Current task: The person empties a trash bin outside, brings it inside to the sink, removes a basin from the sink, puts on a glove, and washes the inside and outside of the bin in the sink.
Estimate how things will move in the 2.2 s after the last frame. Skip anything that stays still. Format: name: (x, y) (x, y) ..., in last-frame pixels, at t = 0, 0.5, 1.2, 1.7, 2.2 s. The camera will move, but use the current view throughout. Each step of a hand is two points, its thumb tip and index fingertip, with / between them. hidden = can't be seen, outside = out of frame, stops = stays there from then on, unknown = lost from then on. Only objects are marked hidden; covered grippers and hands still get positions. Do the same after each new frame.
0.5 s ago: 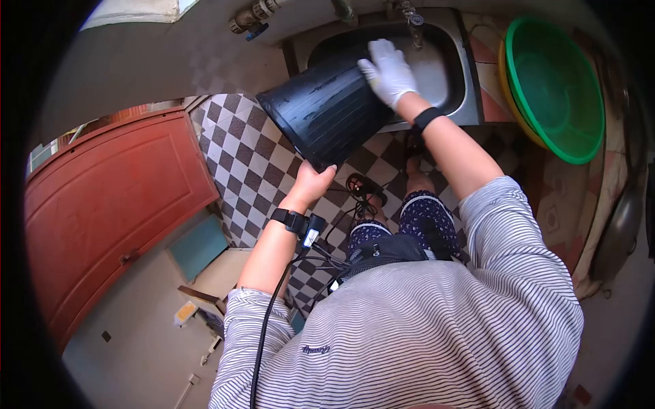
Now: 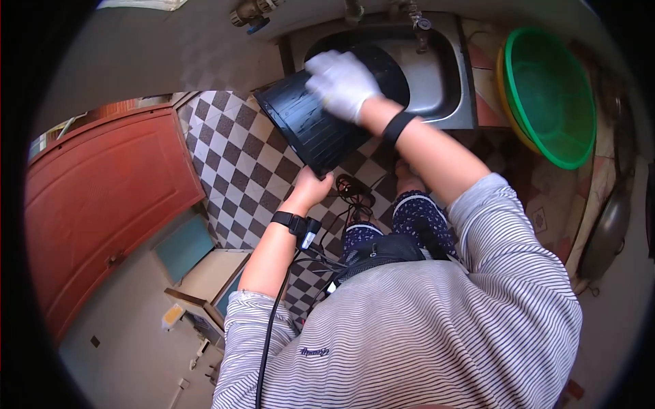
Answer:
black plastic trash bin: (330, 108) (337, 110) (338, 111) (315, 127) (327, 109)
left hand: (331, 169)/(331, 159) (332, 173)/(332, 166) (335, 179)/(330, 170) (297, 152)/(295, 136) (319, 147)/(315, 132)
right hand: (315, 78)/(315, 63) (301, 92)/(297, 77) (343, 68)/(349, 50) (336, 87)/(332, 61) (348, 56)/(359, 43)

